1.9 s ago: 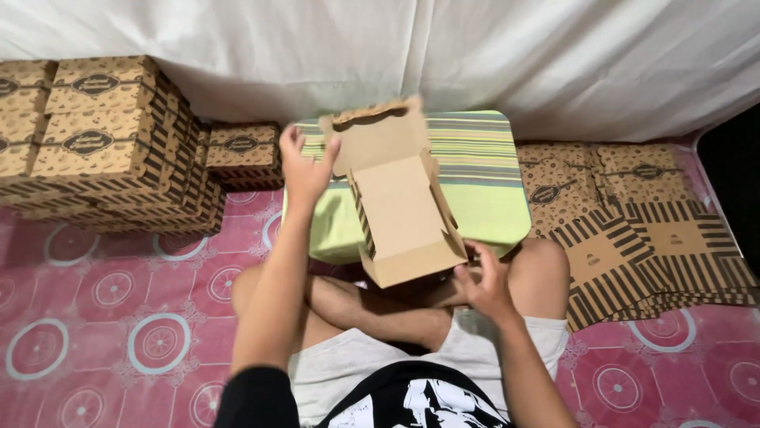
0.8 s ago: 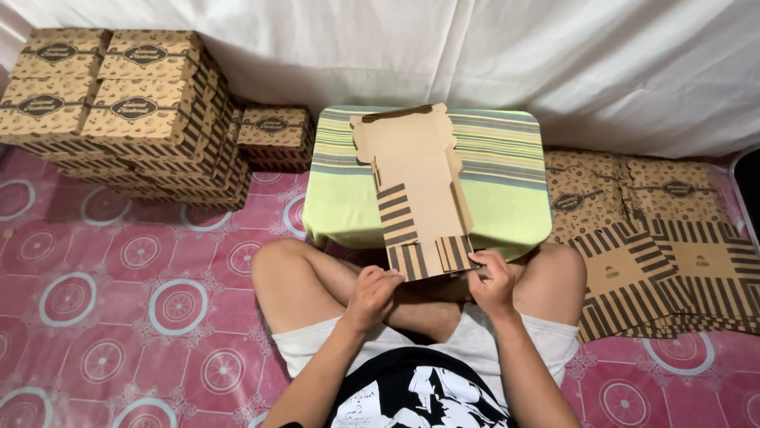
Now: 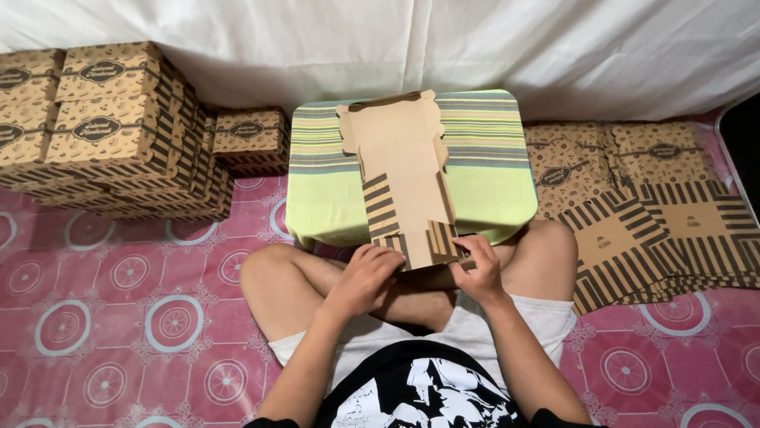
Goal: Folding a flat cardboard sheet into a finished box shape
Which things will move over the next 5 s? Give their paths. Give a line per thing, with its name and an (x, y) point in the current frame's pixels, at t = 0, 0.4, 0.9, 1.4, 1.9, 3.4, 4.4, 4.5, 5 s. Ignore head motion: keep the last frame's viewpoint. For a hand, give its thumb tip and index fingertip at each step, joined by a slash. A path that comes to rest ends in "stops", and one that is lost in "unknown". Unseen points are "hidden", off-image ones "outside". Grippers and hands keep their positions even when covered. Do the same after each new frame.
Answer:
brown cardboard folding box: (399, 182) (400, 178) (400, 179) (399, 171) (392, 168) (386, 179) (386, 173) stops
left hand: (396, 275)/(405, 255) (390, 262)/(400, 247) (390, 265)/(395, 254) (382, 270)/(388, 226) (348, 256)/(346, 208) (381, 241)/(377, 222) (434, 237)/(433, 223) (434, 238)/(432, 223) (435, 231)/(435, 221)
right hand: (453, 255)/(452, 240) (448, 256)/(451, 240) (451, 251)/(454, 242) (453, 249)/(455, 244) (446, 251)/(453, 240) (439, 222)/(449, 204) (451, 221)/(461, 198) (449, 224)/(458, 200) (446, 227)/(456, 201)

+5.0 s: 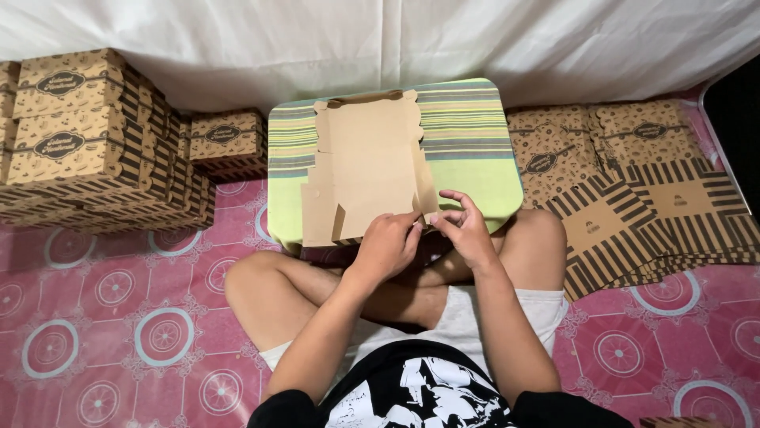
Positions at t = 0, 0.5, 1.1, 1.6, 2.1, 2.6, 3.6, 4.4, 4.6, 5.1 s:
brown cardboard folding box: (372, 169) (371, 170) (370, 171) (371, 171) (370, 171) (369, 169) (368, 166) (398, 158) (402, 155) (399, 150)
left hand: (420, 226)/(420, 215) (420, 228)/(422, 218) (421, 231)/(425, 220) (418, 228)/(419, 213) (416, 222)/(419, 214) (416, 222)/(413, 203) (383, 205)/(368, 178) (384, 236)/(368, 223) (391, 232)/(374, 219) (400, 227)/(384, 217)
right hand: (432, 220)/(441, 194) (429, 220)/(437, 197) (426, 222)/(436, 205) (426, 221)/(435, 205) (429, 223)/(434, 208) (430, 220)/(429, 210) (435, 222)/(422, 212) (456, 212)/(448, 181) (407, 233)/(414, 213) (419, 219)/(415, 206)

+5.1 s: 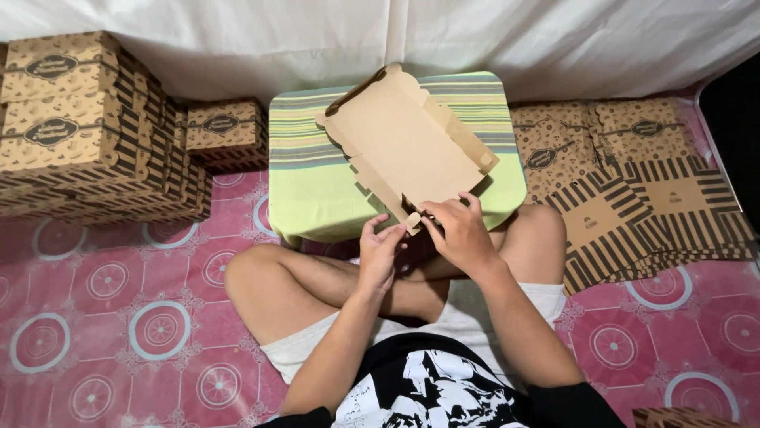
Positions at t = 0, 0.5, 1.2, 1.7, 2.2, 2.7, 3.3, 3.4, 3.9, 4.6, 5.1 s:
brown cardboard folding box: (405, 149) (405, 148) (406, 149) (407, 150) (406, 149) (409, 152) (405, 149) (405, 151) (398, 162) stops
left hand: (404, 226)/(386, 216) (416, 219)/(390, 217) (418, 219)/(398, 214) (419, 217)/(397, 215) (423, 219)/(388, 212) (433, 231)/(426, 208) (417, 216)/(415, 221) (405, 221)/(404, 221) (365, 208)/(359, 217) (349, 225)/(360, 203) (363, 231)/(346, 221)
right hand: (424, 219)/(421, 206) (425, 224)/(419, 215) (426, 223)/(417, 218) (428, 212)/(421, 214) (428, 212)/(425, 204) (439, 203)/(441, 183) (462, 179)/(461, 176) (475, 177)/(476, 180) (456, 225)/(440, 204) (462, 217)/(444, 202) (451, 223)/(474, 200)

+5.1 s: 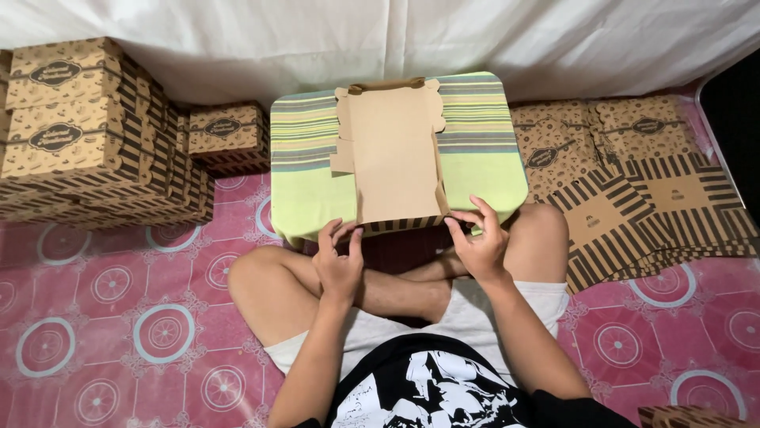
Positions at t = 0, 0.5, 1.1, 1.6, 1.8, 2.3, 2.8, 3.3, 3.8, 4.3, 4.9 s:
brown cardboard folding box: (394, 156) (394, 156) (395, 154) (395, 157) (395, 157) (393, 156) (391, 160) (392, 168) (380, 177) (374, 164) (373, 164)
left hand: (360, 228)/(343, 219) (358, 227)/(344, 223) (357, 231)/(348, 235) (316, 183)/(326, 178) (323, 153)/(332, 156) (366, 145)/(355, 145) (370, 155)/(348, 144) (344, 162)/(341, 174) (361, 165)/(351, 161) (421, 144)/(405, 177) (422, 163)/(404, 171)
right hand: (449, 220)/(472, 196) (448, 218)/(462, 214) (448, 220)/(461, 225) (491, 168)/(470, 166) (469, 134)/(446, 142) (435, 124)/(417, 145) (438, 126)/(451, 127) (433, 158)/(436, 155) (417, 167)/(418, 154) (419, 174)/(424, 152) (424, 179)/(429, 158)

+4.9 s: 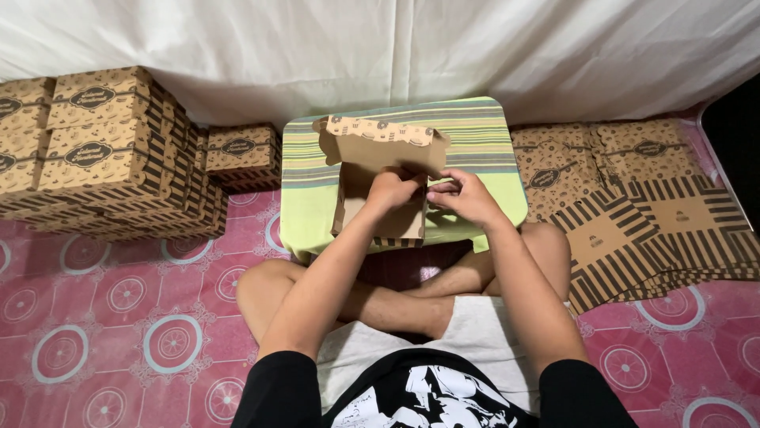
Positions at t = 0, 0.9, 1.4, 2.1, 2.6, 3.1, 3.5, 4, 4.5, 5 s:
brown cardboard folding box: (381, 182) (381, 182) (382, 185) (382, 184) (384, 182) (394, 183) (401, 177) (393, 173) (399, 177) (403, 172)
left hand: (428, 181)/(411, 189) (425, 177)/(416, 185) (426, 180)/(416, 186) (423, 191)/(415, 191) (417, 196)/(406, 193) (358, 178)/(354, 177) (376, 190)/(357, 166) (347, 150)/(342, 149) (375, 208)/(359, 204) (370, 221)/(355, 210)
right hand: (431, 196)/(436, 177) (433, 189)/(443, 175) (430, 191)/(443, 177) (435, 189)/(445, 180) (432, 191)/(438, 181) (434, 182)/(447, 164) (442, 174)/(452, 153) (440, 174)/(448, 155) (416, 174)/(424, 163) (382, 204)/(379, 187)

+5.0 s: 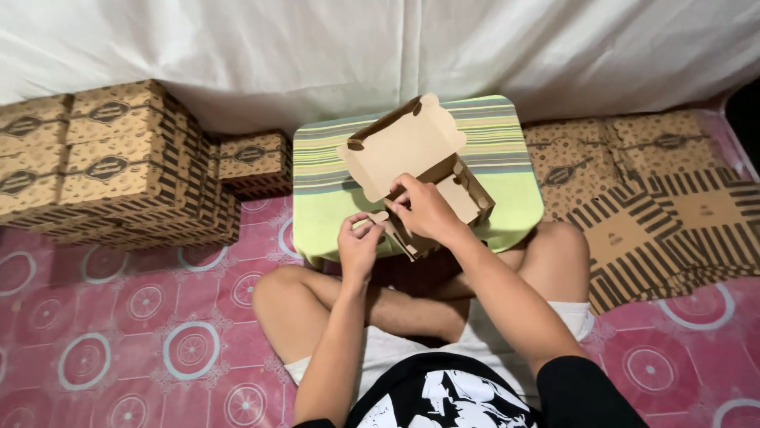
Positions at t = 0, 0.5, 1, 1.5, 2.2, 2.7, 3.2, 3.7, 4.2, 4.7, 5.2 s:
brown cardboard folding box: (416, 178) (416, 184) (417, 184) (421, 185) (419, 187) (419, 187) (418, 187) (421, 188) (419, 187) (405, 194) (394, 190)
left hand: (383, 228)/(368, 217) (389, 220)/(369, 219) (388, 222)/(370, 221) (392, 223)/(375, 219) (389, 227)/(376, 221) (392, 225)/(376, 221) (392, 228)/(378, 223) (393, 225)/(383, 225) (395, 219)/(390, 225) (366, 208)/(362, 202) (351, 205)/(351, 199)
right hand: (395, 211)/(392, 194) (400, 222)/(400, 203) (400, 224)/(398, 208) (399, 222)/(402, 209) (391, 216)/(395, 208) (402, 221)/(399, 218) (402, 225)/(398, 224) (402, 225)/(402, 229) (409, 219)/(409, 222) (503, 207)/(508, 207) (470, 218)/(477, 219)

